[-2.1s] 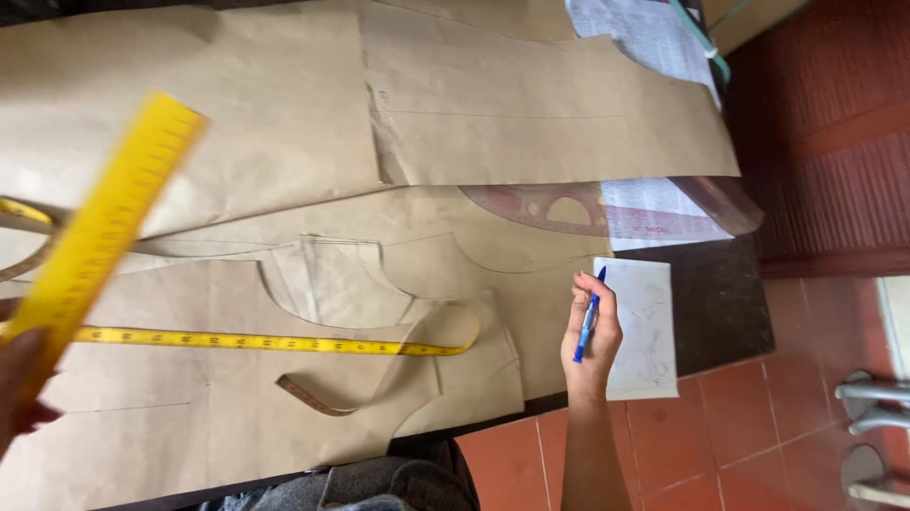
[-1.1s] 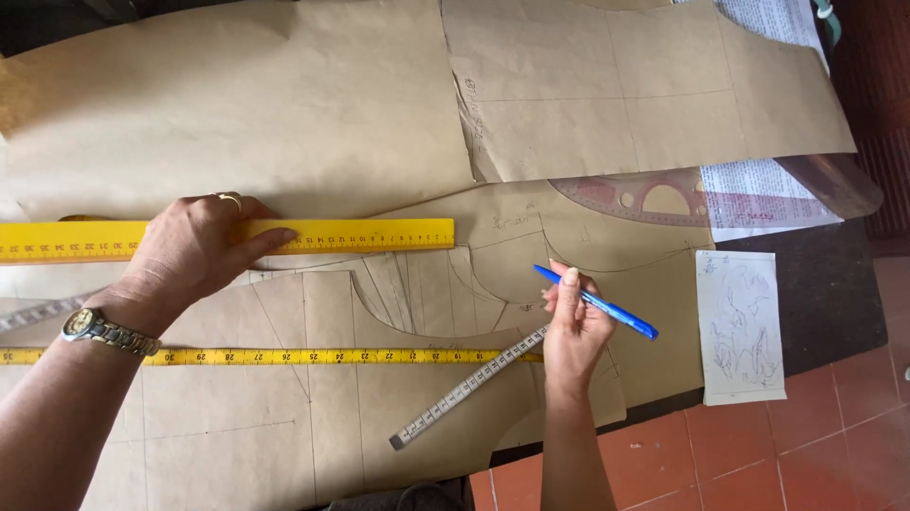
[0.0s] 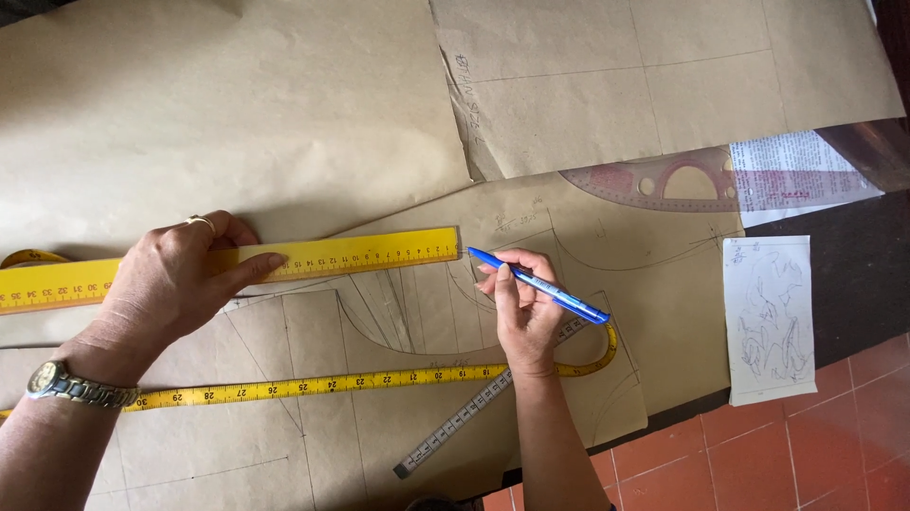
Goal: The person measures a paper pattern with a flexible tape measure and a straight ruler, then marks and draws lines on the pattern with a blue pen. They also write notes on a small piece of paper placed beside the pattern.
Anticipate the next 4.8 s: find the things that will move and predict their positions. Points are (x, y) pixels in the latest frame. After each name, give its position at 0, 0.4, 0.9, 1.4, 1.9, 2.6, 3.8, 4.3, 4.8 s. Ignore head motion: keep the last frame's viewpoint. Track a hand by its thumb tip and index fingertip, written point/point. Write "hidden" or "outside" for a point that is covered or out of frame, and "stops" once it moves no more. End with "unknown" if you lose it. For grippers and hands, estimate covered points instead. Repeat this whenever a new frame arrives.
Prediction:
yellow straight ruler: (142, 275) (144, 275) (147, 268) (152, 269) (157, 268) stops

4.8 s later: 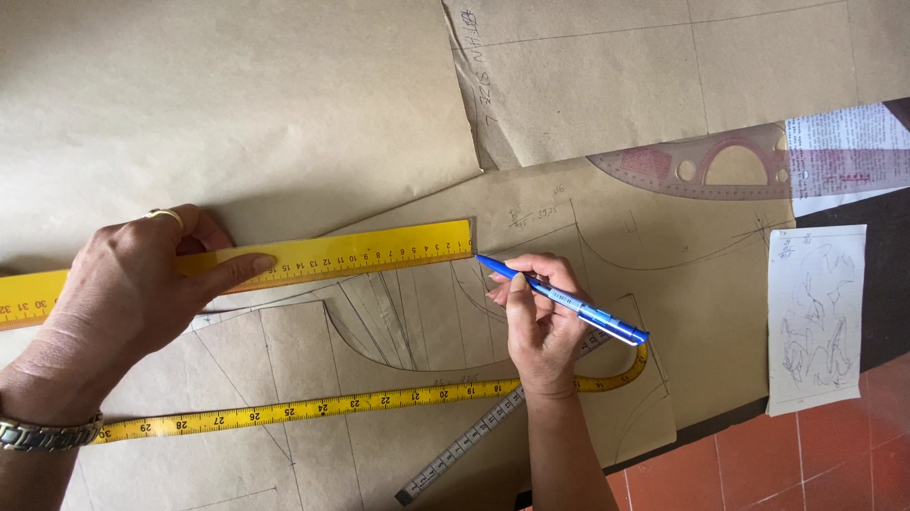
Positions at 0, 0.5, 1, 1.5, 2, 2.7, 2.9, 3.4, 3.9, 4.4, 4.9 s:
yellow straight ruler: (108, 287) (108, 288) (109, 289) (109, 288) (110, 288) (110, 288) (109, 289) (139, 285) (224, 277) (306, 283) (318, 282)
blue pen: (560, 298) (559, 297) (558, 296) (557, 295) (560, 295) (560, 295) (559, 295) (575, 290) (740, 306) (714, 240) (700, 238)
left hand: (265, 258)/(221, 269) (264, 260)/(227, 266) (266, 260)/(224, 267) (264, 262)/(225, 265) (264, 260)/(225, 267) (265, 260)/(225, 266) (265, 260)/(225, 266) (259, 258)/(224, 264) (344, 236)/(311, 226) (421, 245)/(395, 247) (423, 244)/(397, 247)
right hand: (515, 275)/(511, 264) (512, 274)/(509, 264) (514, 275)/(509, 264) (510, 273)/(508, 260) (511, 275)/(509, 263) (511, 275)/(509, 265) (510, 276)/(508, 266) (530, 280)/(520, 276) (703, 279)/(700, 270) (682, 226)/(663, 217) (664, 225)/(652, 219)

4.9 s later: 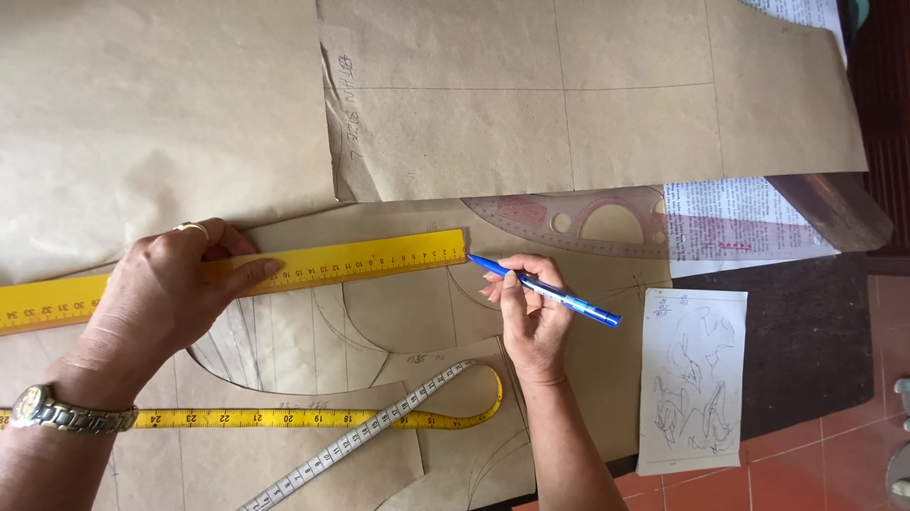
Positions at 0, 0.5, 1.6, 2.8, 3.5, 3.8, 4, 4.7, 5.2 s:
yellow straight ruler: (142, 292) (142, 286) (149, 340) (166, 436) (182, 436) stops
blue pen: (543, 290) (543, 289) (515, 383) (576, 450) (559, 421) stops
left hand: (272, 267)/(249, 267) (273, 264)/(250, 262) (262, 316)/(242, 310) (284, 396)/(260, 393) stops
right hand: (508, 274)/(505, 267) (507, 275)/(504, 268) (495, 362)/(479, 347) (554, 421)/(553, 391) (525, 402)/(525, 392) stops

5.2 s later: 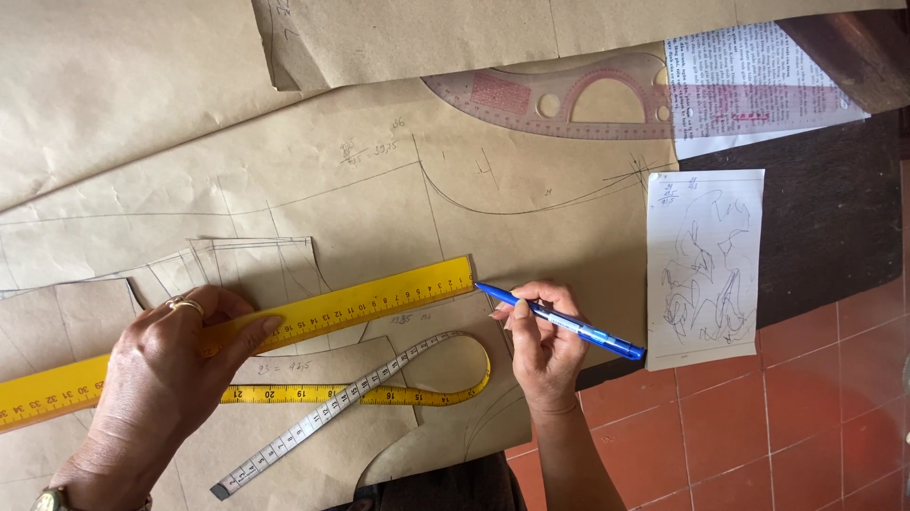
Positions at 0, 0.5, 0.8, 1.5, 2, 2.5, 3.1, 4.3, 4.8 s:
yellow straight ruler: (156, 365) (153, 365) (142, 365) outside outside outside outside outside outside
blue pen: (559, 319) (559, 320) (561, 322) (427, 395) (345, 405) (355, 422) (379, 419) (389, 406) (373, 473)
left hand: (269, 322)/(246, 328) (270, 323)/(246, 321) (265, 319)/(245, 328) (44, 354)/(13, 349) (62, 364)/(42, 365) (69, 367)/(48, 367) (88, 376)/(66, 373) (92, 371)/(63, 377) outside
right hand: (521, 302)/(517, 298) (522, 305)/(520, 300) (522, 305)/(521, 302) (389, 366)/(395, 344) (317, 381)/(323, 354) (322, 396)/(331, 371) (340, 392)/(350, 375) (352, 386)/(353, 375) (340, 435)/(347, 391)

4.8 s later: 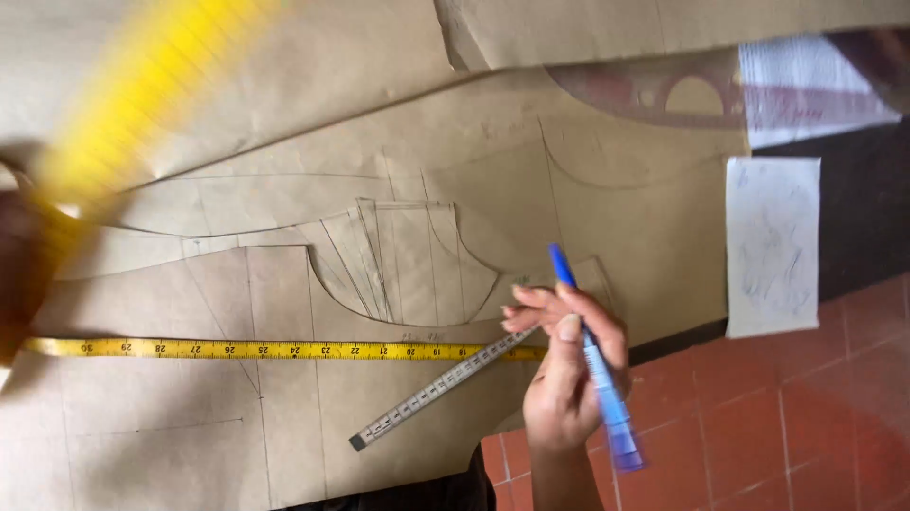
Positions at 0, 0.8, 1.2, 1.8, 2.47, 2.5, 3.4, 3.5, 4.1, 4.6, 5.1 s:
yellow straight ruler: (50, 234) (446, 454) (500, 426) (487, 407) stops
blue pen: (594, 358) (590, 287) (517, 184) (503, 165) stops
left hand: (85, 267)/(96, 278) (497, 432)/(450, 395) (525, 378)/(476, 353) (503, 352)/(465, 341) (495, 354)/(466, 330) (495, 354)/(465, 330) (491, 357)/(468, 331) stops
right hand: (562, 327)/(554, 297) (567, 323)/(547, 301) (507, 211)/(478, 208) (478, 201)/(459, 178) (475, 202)/(456, 180) (475, 202)/(456, 180) (473, 203)/(454, 181) (473, 203)/(454, 180) (472, 202)/(453, 180) (473, 201)/(454, 181) (476, 197)/(454, 173)

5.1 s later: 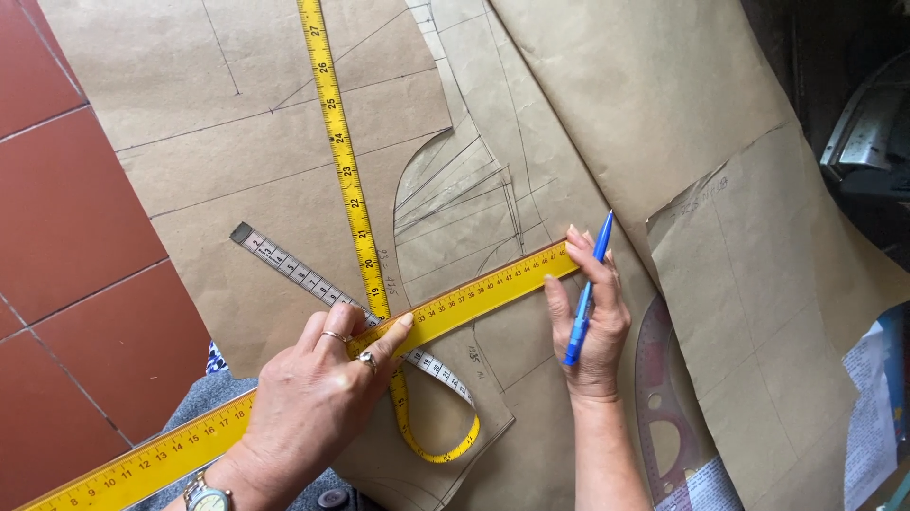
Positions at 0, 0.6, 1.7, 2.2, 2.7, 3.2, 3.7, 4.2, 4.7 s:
yellow straight ruler: (333, 375) (336, 372) (335, 374) (332, 374) (341, 429) (358, 441) (319, 435) outside (452, 497)
blue pen: (589, 288) (568, 281) (593, 231) (613, 223) (580, 425) outside outside (638, 487) (650, 421)
left hand: (380, 352)/(408, 318) (385, 356)/(408, 318) (385, 354)/(409, 315) (384, 354)/(409, 316) (384, 448)/(438, 397) (394, 491)/(451, 468) (340, 497)/(412, 478) outside/(476, 473) (483, 476)/(497, 448)
right hand: (550, 278)/(570, 250) (519, 278)/(510, 270) (542, 237)/(539, 246) (565, 226)/(563, 237) (546, 404)/(536, 373) outside/(482, 483) outside/(461, 508) (603, 460)/(609, 448) (619, 396)/(637, 384)

